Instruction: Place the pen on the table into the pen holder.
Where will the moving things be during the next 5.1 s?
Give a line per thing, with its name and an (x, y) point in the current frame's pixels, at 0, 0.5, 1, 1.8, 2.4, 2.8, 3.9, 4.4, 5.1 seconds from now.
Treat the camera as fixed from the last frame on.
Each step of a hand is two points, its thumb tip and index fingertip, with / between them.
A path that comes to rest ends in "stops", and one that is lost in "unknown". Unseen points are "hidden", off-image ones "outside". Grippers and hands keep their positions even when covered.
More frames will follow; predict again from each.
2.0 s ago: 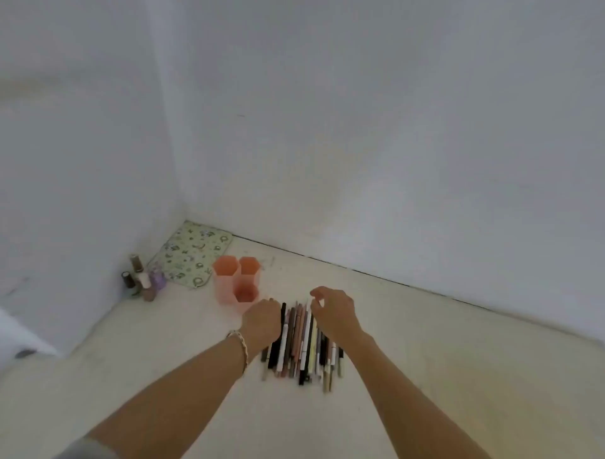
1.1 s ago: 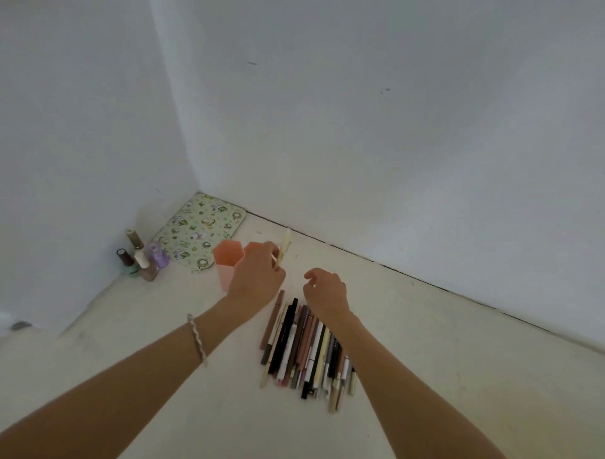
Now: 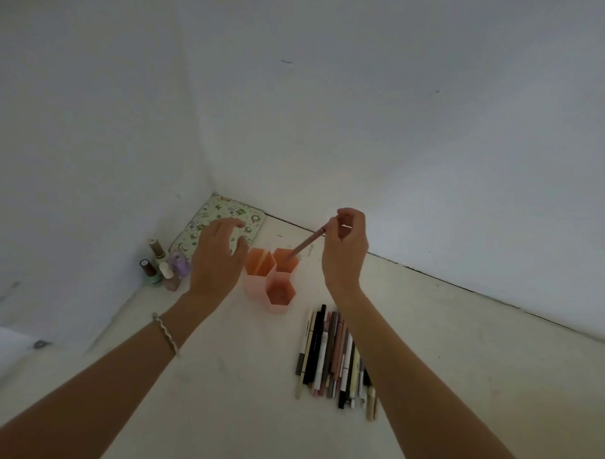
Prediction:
rose-brown pen: (310, 240) (259, 261) (259, 261) hidden hidden hidden hidden hidden hidden
cream pen with gray cap: (304, 344) (304, 344) (300, 366) (275, 242) hidden hidden hidden hidden hidden
black pen: (313, 348) (313, 348) (313, 348) (325, 314) (304, 243) hidden hidden (270, 264) (270, 264)
slim beige pen: (305, 358) (305, 358) (305, 358) (305, 358) (305, 358) (305, 358) (296, 263) (236, 219) hidden
black eyeliner pen: (320, 339) (320, 339) (320, 339) (320, 339) (320, 339) (320, 339) (320, 339) (332, 273) (272, 264)
left hand: (241, 239)/(242, 227) (297, 278)/(303, 276) (307, 323)/(304, 305) (268, 223)/(263, 198) (241, 241)/(246, 231) (269, 267)/(280, 271) (295, 245)/(282, 209) (241, 217)/(228, 190) (252, 242)/(265, 242)
right hand: (336, 221)/(337, 212) (316, 245)/(313, 232) (359, 279)/(354, 264) (339, 278)/(337, 287) (342, 213)/(337, 210) (303, 240)/(300, 232) (316, 313)/(320, 315) (345, 246)/(346, 253) (283, 255)/(282, 252)

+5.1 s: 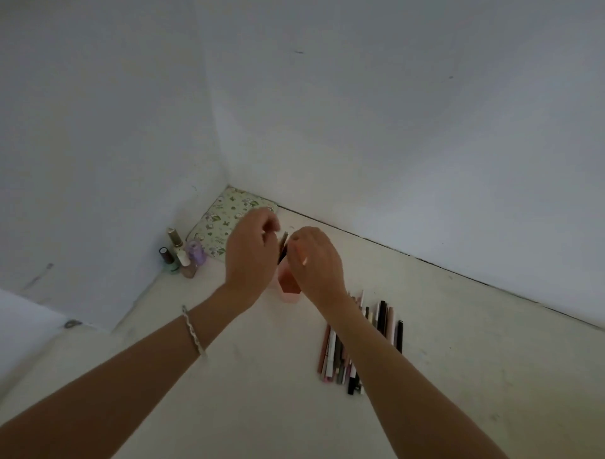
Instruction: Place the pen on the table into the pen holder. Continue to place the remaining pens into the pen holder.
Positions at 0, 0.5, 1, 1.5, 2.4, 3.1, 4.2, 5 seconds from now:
white pen: (332, 352) (331, 355) (336, 260) (303, 217) hidden hidden hidden hidden
slim rose pencil: (324, 348) (324, 348) (324, 348) (339, 310) (278, 248) hidden hidden hidden
dark brown pen: hidden hidden (336, 343) (336, 343) (336, 343) (332, 348) (260, 222) hidden
slim metallic pen: hidden hidden (329, 351) (329, 351) (329, 351) hidden (335, 275) hidden
left hand: (264, 230)/(277, 230) (332, 309)/(330, 304) (335, 240)/(333, 226) (291, 189)/(287, 173) (241, 216)/(247, 200) (336, 319)/(329, 307) (259, 211)/(249, 190) (288, 240)/(300, 240)
right hand: (294, 244)/(294, 241) (374, 267)/(364, 262) (341, 283)/(348, 293) (349, 265)/(350, 275) (287, 231)/(281, 231) (385, 272)/(375, 267) (364, 239)/(368, 238) (330, 234)/(324, 221)

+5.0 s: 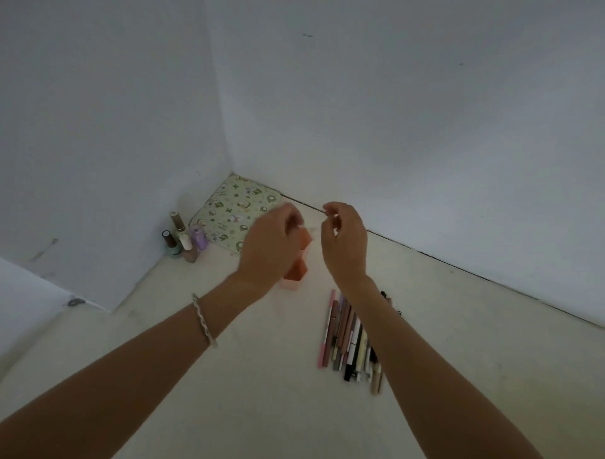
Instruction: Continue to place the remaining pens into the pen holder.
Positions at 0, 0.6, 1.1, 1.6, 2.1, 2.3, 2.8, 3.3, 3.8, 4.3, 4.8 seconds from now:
pink pen: (326, 328) (318, 356) (343, 250) (260, 185) (272, 223) (272, 223) hidden hidden hidden hidden hidden
mauve pen: (331, 334) (331, 334) (336, 334) (340, 274) (304, 189) (277, 218) hidden hidden hidden hidden hidden
brown pen with silver band: (342, 325) (342, 325) (342, 325) (342, 325) (342, 325) (342, 325) (342, 325) (342, 318) (343, 254) (308, 210) hidden
thin lavender brush: hidden hidden hidden (339, 316) (339, 316) (339, 316) (339, 316) (339, 316) (339, 316) (341, 312) (343, 228)
left hand: (290, 226)/(302, 226) (333, 303)/(326, 294) (340, 228)/(339, 199) (259, 181)/(246, 153) (239, 189)/(245, 182) (237, 186)/(248, 175) (337, 286)/(339, 283) (344, 304)/(334, 310) (345, 246)/(340, 220) (305, 205)/(298, 169) (269, 219)/(270, 216)
right hand: (332, 222)/(326, 208) (383, 263)/(369, 259) (335, 291)/(349, 302) (347, 243)/(347, 251) (339, 182)/(344, 171) (292, 209)/(287, 207) (367, 242)/(358, 229) (388, 272)/(374, 267) (359, 279)/(361, 290) (348, 264)/(354, 275) (374, 218)/(373, 218)

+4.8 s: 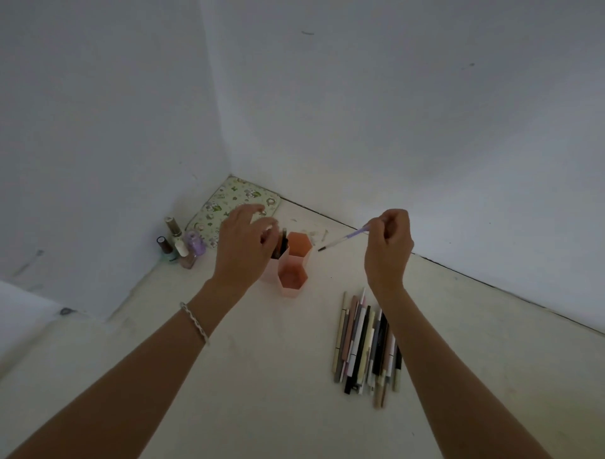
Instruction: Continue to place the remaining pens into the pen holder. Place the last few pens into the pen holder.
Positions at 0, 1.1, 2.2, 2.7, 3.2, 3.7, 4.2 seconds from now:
beige pen: (339, 331) (338, 364) (313, 250) hidden hidden hidden hidden
gray pen: (341, 355) (341, 355) (334, 323) (337, 238) hidden hidden hidden
dusty pink pen: (349, 327) (349, 327) (349, 327) (349, 327) (349, 327) (353, 306) (357, 280)
left hand: (268, 225)/(270, 222) (341, 310)/(337, 302) (307, 217)/(298, 194) (256, 212)/(256, 206) (269, 206)/(278, 192) (350, 312)/(341, 309) (353, 278)/(349, 261)
right hand: (378, 226)/(377, 226) (391, 264)/(382, 257) (331, 292)/(339, 305) (358, 225)/(366, 212) (312, 235)/(302, 216) (401, 269)/(392, 252) (376, 277)/(380, 291)

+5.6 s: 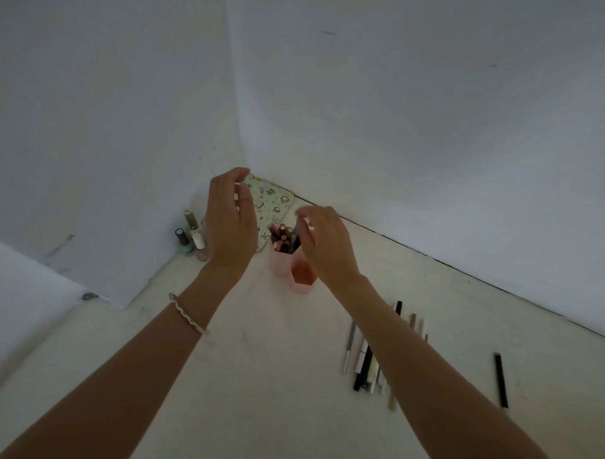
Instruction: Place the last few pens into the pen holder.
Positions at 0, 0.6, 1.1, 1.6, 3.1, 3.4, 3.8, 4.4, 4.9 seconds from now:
thin silver pen: (349, 347) (349, 362) (369, 274) (361, 279) hidden hidden hidden hidden hidden
pale pink-white pen: (362, 355) (362, 355) (362, 355) (355, 345) hidden hidden hidden hidden hidden
bright pink slim pen: (374, 303) (374, 303) (374, 303) (374, 303) (374, 303) (372, 311) (370, 288) (342, 214) (312, 226)
pale yellow eyebrow razor: (379, 355) (379, 355) (379, 355) (379, 355) (379, 355) (379, 355) (379, 355) (380, 309) (355, 226)
left hand: (238, 184)/(244, 171) (357, 313)/(351, 299) (366, 267)/(367, 218) (359, 268)/(362, 229) (356, 268)/(361, 266) (371, 306)/(365, 311) (373, 292)/(366, 285) (340, 208)/(339, 172) (305, 187)/(308, 170)
right hand: (304, 219)/(299, 214) (406, 261)/(397, 250) (375, 300)/(391, 309) (356, 301)/(367, 313) (379, 242)/(369, 228) (415, 273)/(401, 266) (407, 299)/(404, 307) (399, 276)/(404, 290) (380, 216)/(375, 215)

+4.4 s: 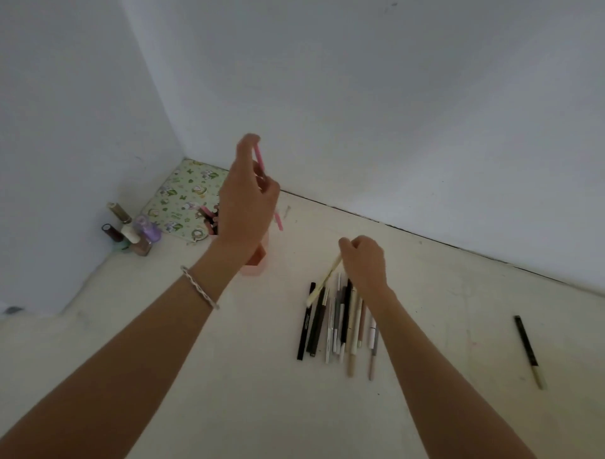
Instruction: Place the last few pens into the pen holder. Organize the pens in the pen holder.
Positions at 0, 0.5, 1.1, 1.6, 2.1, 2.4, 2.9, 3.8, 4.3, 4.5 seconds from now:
bright pink slim pen: (268, 185) (242, 203) (247, 192) stops
pale yellow eyebrow razor: (325, 279) (285, 197) (258, 207) (258, 207) (258, 207) (258, 207) (258, 207) hidden hidden hidden
black pen with white lettering: (306, 322) (306, 322) (294, 324) (301, 211) (249, 177) (244, 209) stops
dark green pencil: (317, 322) (317, 322) (317, 322) (312, 317) (318, 201) (287, 195) (267, 209) stops
dark brown pen with silver cap: (320, 325) (320, 325) (320, 325) (320, 325) (320, 325) (320, 325) (320, 325) (308, 235) (244, 181) (250, 180)
light gray pen: hidden hidden (322, 327) (322, 327) (322, 327) (322, 327) (322, 327) (322, 327) (304, 322) (302, 328)
left hand: (269, 180)/(258, 141) (230, 163)/(233, 145) (305, 286)/(296, 275) (306, 189)/(304, 169) (246, 156)/(242, 137) (239, 180)/(238, 160) (302, 263)/(306, 253) (312, 205)/(311, 195) (245, 153)/(246, 140) (251, 154)/(252, 141)
right hand: (345, 245)/(350, 258) (312, 184)/(308, 184) (334, 225)/(328, 221) (323, 276)/(333, 280) (349, 177)/(343, 177) (310, 182)/(310, 172) (333, 201)/(334, 181) (335, 293)/(336, 292) (302, 290)/(320, 278) (302, 304)/(305, 291)

